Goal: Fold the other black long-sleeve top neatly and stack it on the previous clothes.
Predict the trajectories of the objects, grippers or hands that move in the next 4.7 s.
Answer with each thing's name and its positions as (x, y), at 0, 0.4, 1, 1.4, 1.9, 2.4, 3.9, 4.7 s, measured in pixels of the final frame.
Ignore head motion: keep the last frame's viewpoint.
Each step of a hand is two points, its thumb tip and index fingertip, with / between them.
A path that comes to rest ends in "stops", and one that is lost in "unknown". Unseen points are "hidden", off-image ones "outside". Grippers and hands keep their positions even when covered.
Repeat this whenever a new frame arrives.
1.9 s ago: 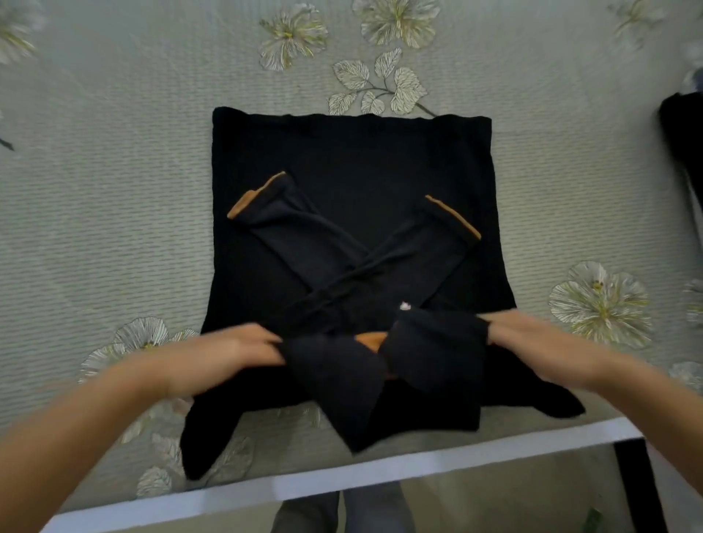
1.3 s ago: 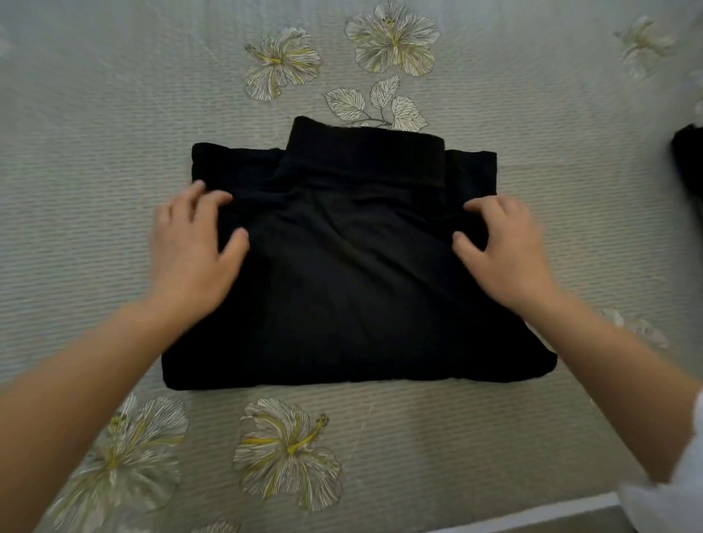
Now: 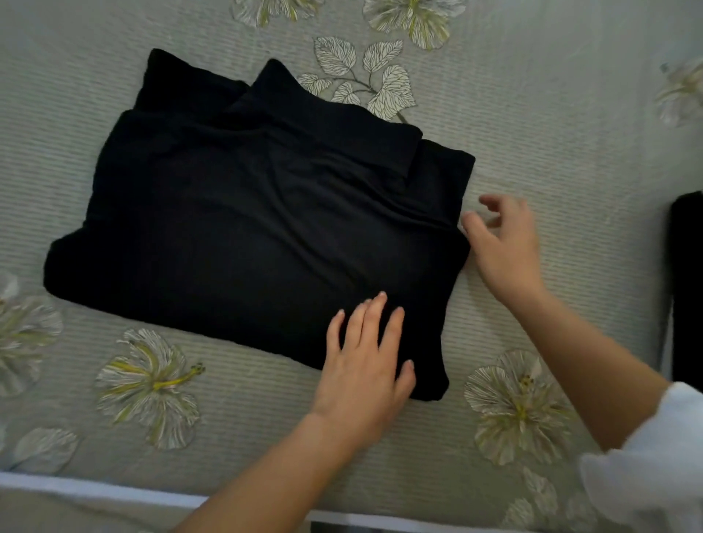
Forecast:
black long-sleeve top: (269, 225) (262, 223) (213, 205) (193, 211) (192, 209) (187, 215) (188, 271) (147, 322)
left hand: (411, 365)/(396, 317) (425, 383)/(419, 334) (191, 263)/(198, 224) (32, 257)/(36, 223) (84, 258)/(46, 245) (91, 279)/(31, 262) (128, 256)/(99, 213) outside
right hand: (465, 211)/(480, 198) (417, 224)/(455, 208) (304, 111)/(321, 105) (112, 75)/(162, 55) (188, 160)/(188, 123) (232, 139)/(277, 137) (193, 232)/(182, 196) (232, 292)/(255, 277)

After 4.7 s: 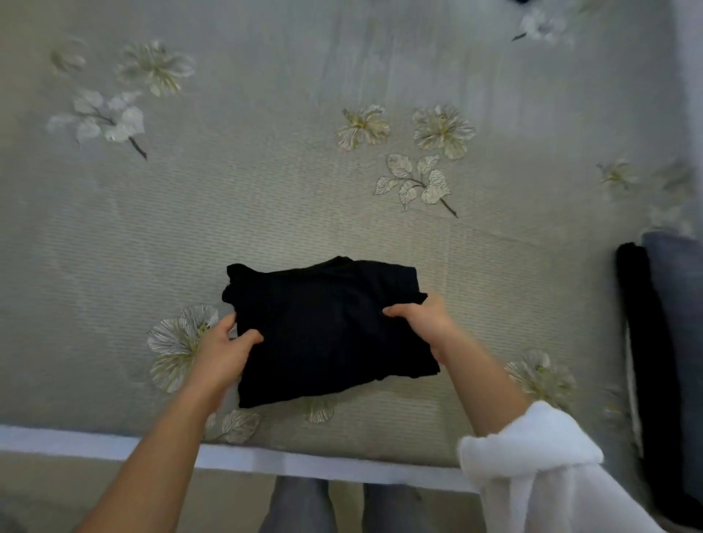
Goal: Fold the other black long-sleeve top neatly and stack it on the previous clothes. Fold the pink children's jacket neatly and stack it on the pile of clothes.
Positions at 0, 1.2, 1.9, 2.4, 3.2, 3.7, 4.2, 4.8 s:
black long-sleeve top: (327, 330) outside outside outside outside hidden hidden hidden
left hand: (260, 333)/(261, 314) outside outside outside (434, 417)/(410, 370) outside unknown
right hand: (382, 309)/(387, 302) outside outside outside (519, 415)/(507, 350) outside outside outside

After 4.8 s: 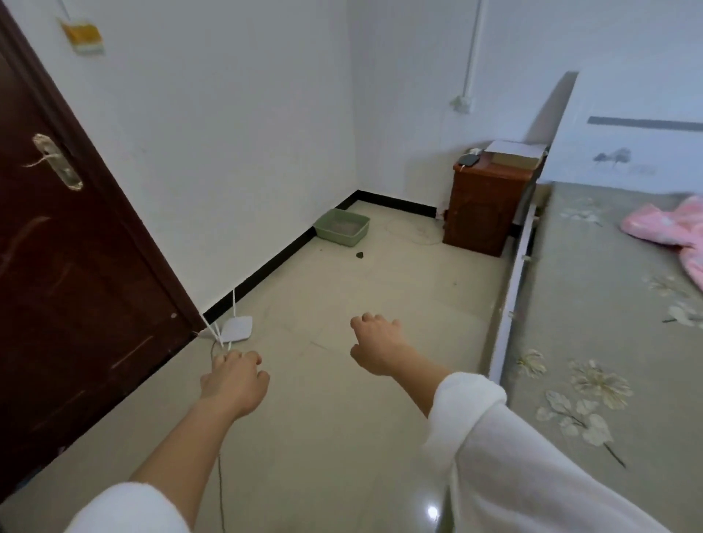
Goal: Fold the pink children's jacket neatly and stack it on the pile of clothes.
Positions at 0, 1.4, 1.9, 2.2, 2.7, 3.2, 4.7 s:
pink children's jacket: (676, 231) (676, 231) (676, 231) (676, 231) (676, 231) (692, 213) (620, 228)
left hand: (261, 365)/(258, 353) (536, 177)/(538, 178) (611, 188)/(617, 191) (621, 199)/(622, 203) (635, 203)/(626, 206) (655, 194)/(650, 198) (621, 215)/(639, 223)
right hand: (358, 342)/(358, 326) (558, 190)/(569, 192) (643, 208)/(657, 215) (655, 219)/(665, 226) (665, 234)/(662, 248) (686, 230)/(687, 226) (625, 225)/(619, 224)

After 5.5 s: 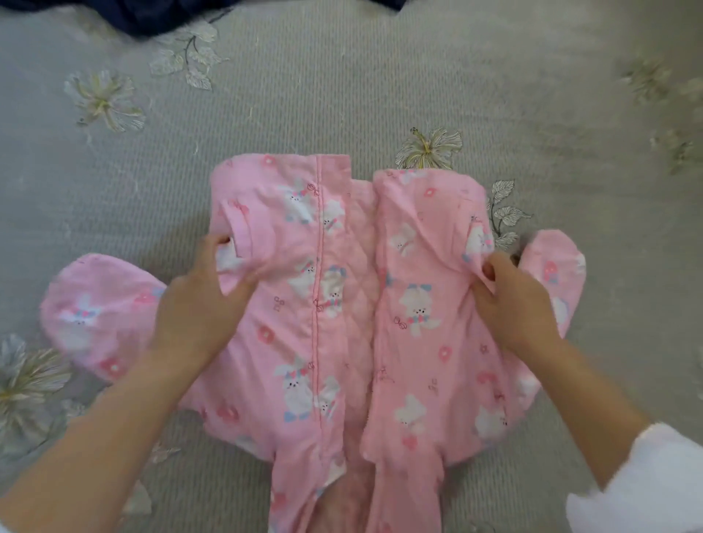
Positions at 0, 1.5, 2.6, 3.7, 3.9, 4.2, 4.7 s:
pink children's jacket: (351, 319) (343, 289) (341, 301) (350, 297) (349, 306) (353, 338) (361, 361)
left hand: (261, 266)/(227, 236) (397, 344)/(363, 295) (263, 331)/(228, 296) (338, 307)/(334, 265) (340, 327)/(337, 279) outside/(300, 464) (316, 524)/outside
right hand: (476, 278)/(490, 278) (536, 327)/(538, 325) (385, 308)/(386, 270) (380, 308)/(386, 268) (384, 317)/(386, 275) (430, 519)/(401, 472) (443, 500)/(438, 516)

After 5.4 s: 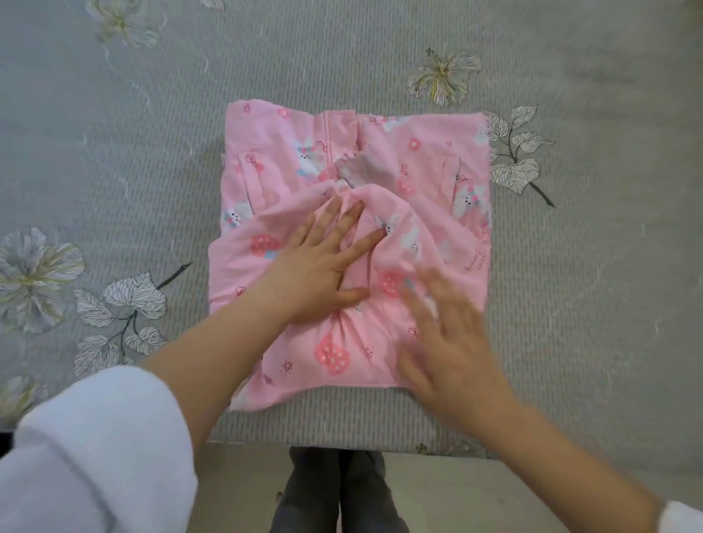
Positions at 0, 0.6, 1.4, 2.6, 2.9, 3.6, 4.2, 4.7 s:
pink children's jacket: (351, 253) (353, 279) (366, 244) (355, 264) (407, 295) outside outside outside
left hand: (365, 288)/(380, 226) (364, 282)/(377, 267) (343, 198)/(344, 161) (265, 250)/(230, 229) (313, 227)/(257, 183) outside outside outside
right hand: (398, 341)/(406, 280) (418, 344)/(418, 338) (396, 176)/(401, 160) (458, 252)/(478, 265) (553, 326)/(590, 362) unknown

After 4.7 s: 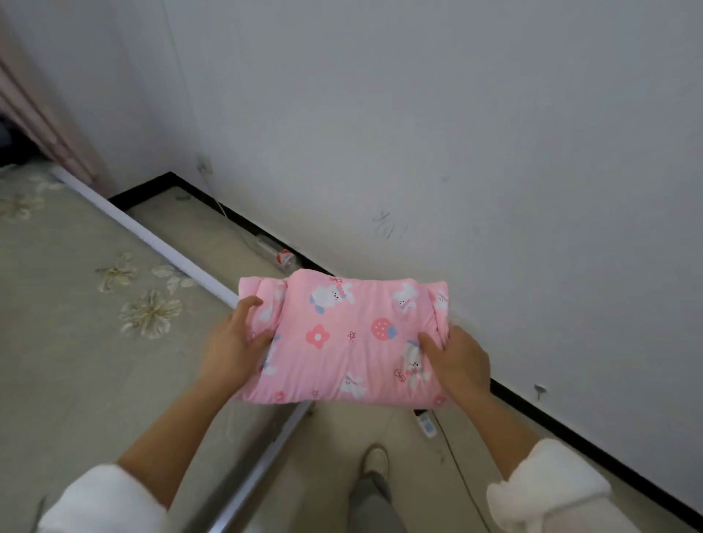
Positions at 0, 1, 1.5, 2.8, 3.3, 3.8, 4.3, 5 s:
pink children's jacket: (346, 341) (275, 155) (198, 116) outside outside outside outside outside
left hand: (273, 328)/(261, 304) (227, 181)/(210, 171) (161, 139)/(138, 130) outside outside outside outside outside
right hand: (423, 333)/(443, 347) (317, 153)/(328, 148) (237, 111)/(229, 107) outside outside outside outside outside

